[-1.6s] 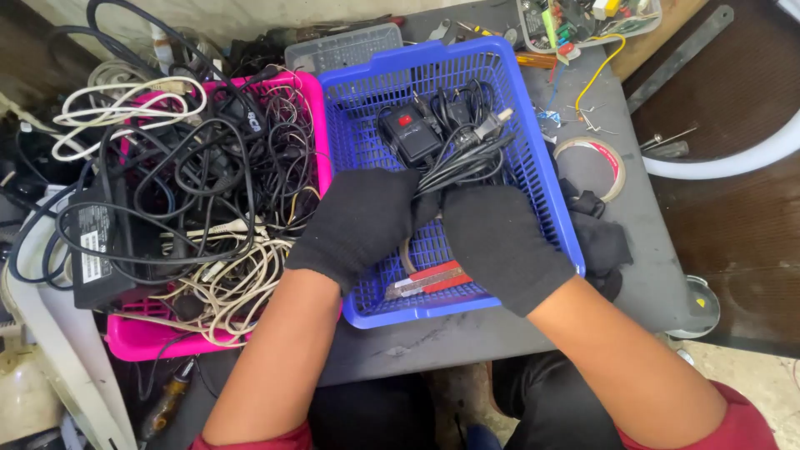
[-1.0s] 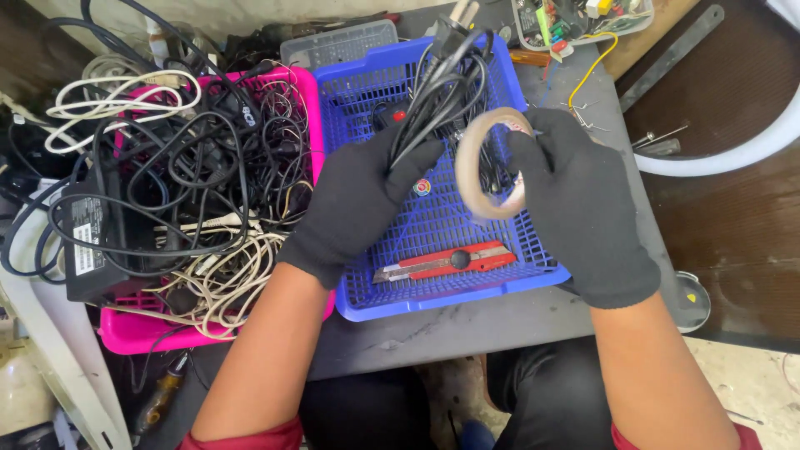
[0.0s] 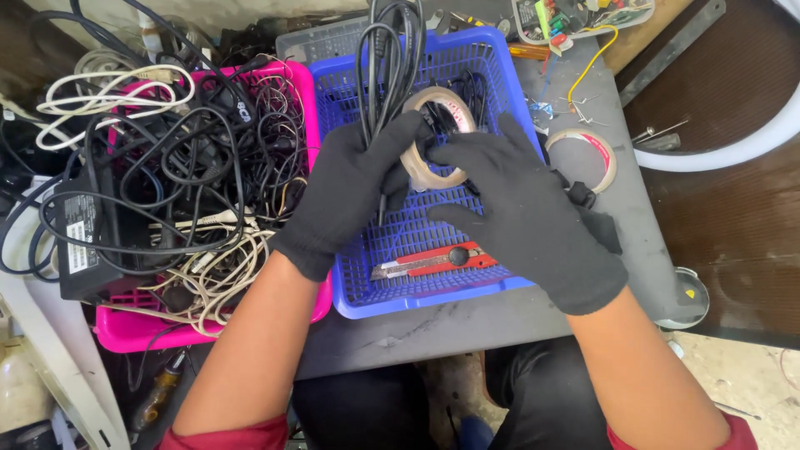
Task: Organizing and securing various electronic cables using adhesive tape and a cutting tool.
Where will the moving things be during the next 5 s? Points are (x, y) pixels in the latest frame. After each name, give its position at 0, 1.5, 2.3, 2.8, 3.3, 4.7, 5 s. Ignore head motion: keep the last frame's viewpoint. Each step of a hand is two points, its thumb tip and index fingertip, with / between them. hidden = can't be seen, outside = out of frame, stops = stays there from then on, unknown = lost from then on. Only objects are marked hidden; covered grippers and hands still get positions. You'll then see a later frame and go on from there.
bundled black power cord with two-pin plug: (381, 112) (469, 178) (465, 176) (476, 164) (386, 147) (405, 155) (404, 155)
roll of clear adhesive tape: (439, 138) (433, 131) (440, 135) (442, 129) (459, 147) (455, 153) (466, 149)
left hand: (417, 118)/(418, 165) (461, 217)/(447, 263) (432, 206)/(409, 205) (440, 204)/(417, 209) (391, 175)/(370, 196) (416, 184)/(420, 220) (419, 187)/(423, 207)
right hand: (429, 215)/(435, 158) (441, 171)/(430, 159) (446, 190)/(406, 175) (477, 203)/(434, 146) (508, 187)/(470, 147) (467, 153)/(486, 200) (457, 161)/(469, 185)

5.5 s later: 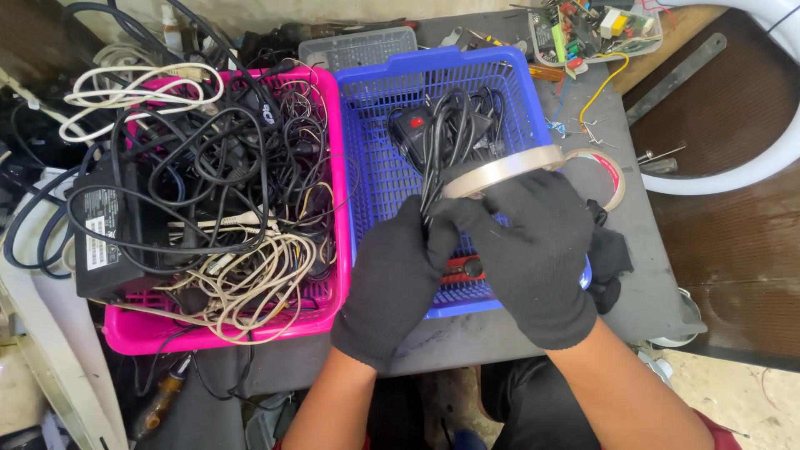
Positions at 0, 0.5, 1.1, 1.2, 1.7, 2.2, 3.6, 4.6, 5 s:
bundled black power cord with two-pin plug: (435, 181) (437, 176) (425, 179) (411, 173) (398, 172) (388, 170) (386, 175) (385, 174) (394, 177)
roll of clear adhesive tape: (502, 172) (515, 183) (496, 175) (499, 174) (508, 175) (508, 173) (495, 213) (517, 207) (531, 203)
left hand: (443, 218)/(433, 224) (442, 212)/(454, 228) (437, 201)/(441, 249) (429, 195)/(438, 235) (443, 194)/(444, 208) (432, 196)/(418, 233) (429, 194)/(421, 221) (430, 201)/(427, 218) (436, 198)/(428, 220)
right hand: (458, 189)/(487, 228) (459, 196)/(465, 181) (498, 180)/(479, 210) (496, 179)/(479, 205) (477, 197)/(470, 177) (479, 199)/(476, 196) (476, 221)/(471, 199) (480, 207)/(484, 208) (493, 198)/(491, 202)

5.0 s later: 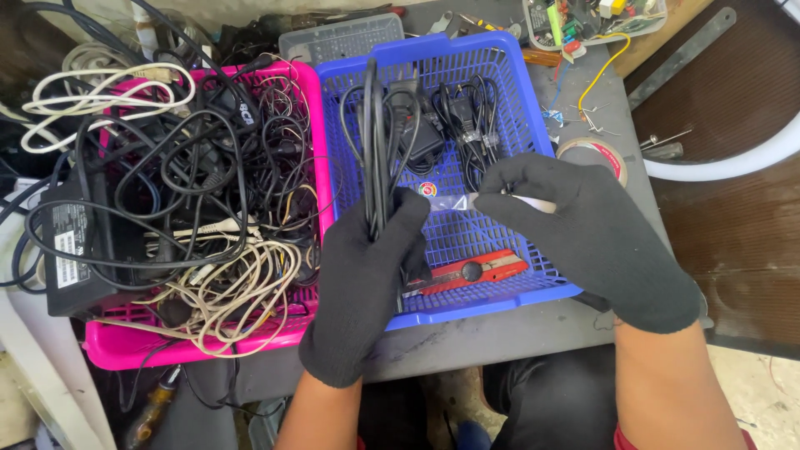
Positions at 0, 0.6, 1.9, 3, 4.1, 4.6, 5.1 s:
bundled black power cord with two-pin plug: (378, 181) (375, 180) (425, 188) (436, 186) (433, 192) (429, 193) (449, 196)
roll of clear adhesive tape: (525, 204) (582, 225) (482, 224) (486, 224) (490, 223) (484, 225) (477, 226)
left hand: (423, 202)/(416, 226) (418, 188)/(428, 220) (442, 220)/(440, 203) (477, 245)/(455, 219) (397, 198)/(421, 280) (390, 205)/(383, 138) (411, 204)/(394, 140)
right hand: (484, 200)/(482, 203) (571, 217)/(534, 208) (442, 216)/(448, 219) (440, 220)/(445, 224) (440, 215)/(431, 210) (421, 219)/(420, 242) (439, 226)/(442, 240)

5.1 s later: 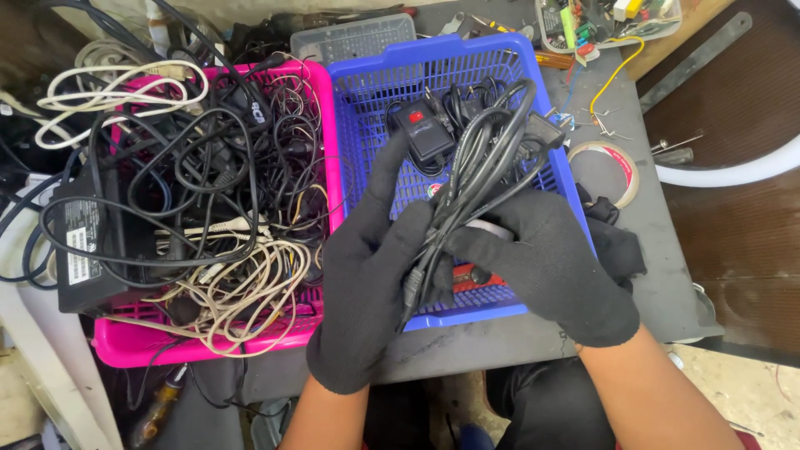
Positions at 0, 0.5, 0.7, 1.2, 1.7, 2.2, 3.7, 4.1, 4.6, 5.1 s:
bundled black power cord with two-pin plug: (458, 200) (454, 194) (456, 192) (444, 183) (434, 192) (437, 189) (449, 199) (453, 206) (444, 202) (430, 204)
roll of clear adhesive tape: (485, 230) (480, 223) (483, 222) (489, 214) (502, 221) (502, 223) (527, 227) (528, 240) (510, 227) (509, 224)
left hand: (420, 207)/(402, 142) (416, 204)/(424, 216) (418, 209)/(434, 216) (428, 217)/(444, 204) (418, 216)/(433, 236) (449, 224)/(440, 244) (458, 236)/(437, 154) (453, 245)/(446, 163) (454, 232)/(476, 209) (451, 233)/(436, 259)
right hand: (446, 230)/(449, 243) (447, 224)/(442, 219) (444, 221)/(441, 212) (460, 209)/(442, 195) (456, 218)/(447, 209) (467, 215)/(455, 208) (486, 228)/(472, 222) (482, 236)/(469, 232) (471, 217)/(461, 231) (467, 213)/(457, 206)

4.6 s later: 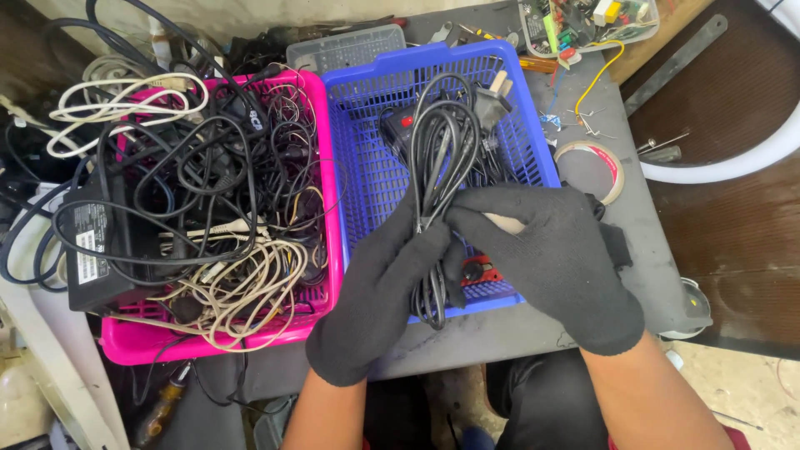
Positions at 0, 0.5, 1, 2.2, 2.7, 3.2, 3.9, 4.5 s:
bundled black power cord with two-pin plug: (434, 200) (423, 204) (427, 203) (453, 218) (452, 203) (424, 188) (429, 200) (426, 188)
roll of clear adhesive tape: (498, 224) (497, 221) (488, 233) (494, 229) (497, 215) (491, 224) (503, 242) (483, 233)
left hand: (443, 228)/(465, 207) (444, 232)/(429, 257) (444, 226)/(424, 151) (433, 223)/(438, 197) (460, 233)/(457, 192) (424, 217)/(428, 177) (447, 231)/(442, 225) (420, 214)/(403, 152)
right hand: (461, 215)/(451, 229) (457, 212)/(448, 205) (459, 229)/(440, 225) (454, 238)/(461, 226) (467, 216)/(459, 210) (463, 211)/(450, 210) (481, 218)/(474, 244) (457, 211)/(445, 220)

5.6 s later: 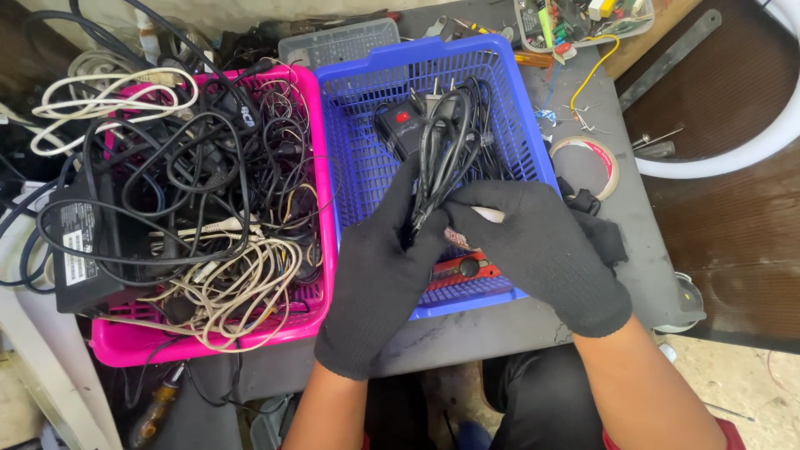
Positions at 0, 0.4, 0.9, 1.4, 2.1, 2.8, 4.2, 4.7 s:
bundled black power cord with two-pin plug: (431, 188) (435, 181) (420, 181) (411, 180) (424, 193) (412, 189) (414, 199) (425, 194)
roll of clear adhesive tape: (478, 224) (477, 218) (466, 221) (456, 216) (486, 213) (465, 220) hidden hidden
left hand: (434, 215)/(423, 149) (442, 206)/(440, 199) (421, 201)/(411, 154) (411, 196)/(382, 133) (438, 218)/(432, 183) (413, 205)/(386, 144) (421, 207)/(399, 145) (439, 218)/(414, 158)
right hand: (454, 210)/(453, 236) (451, 204)/(435, 217) (433, 205)/(425, 214) (446, 187)/(460, 122) (453, 202)/(436, 193) (435, 210)/(430, 216) (434, 217)/(427, 216) (434, 216)/(443, 220)

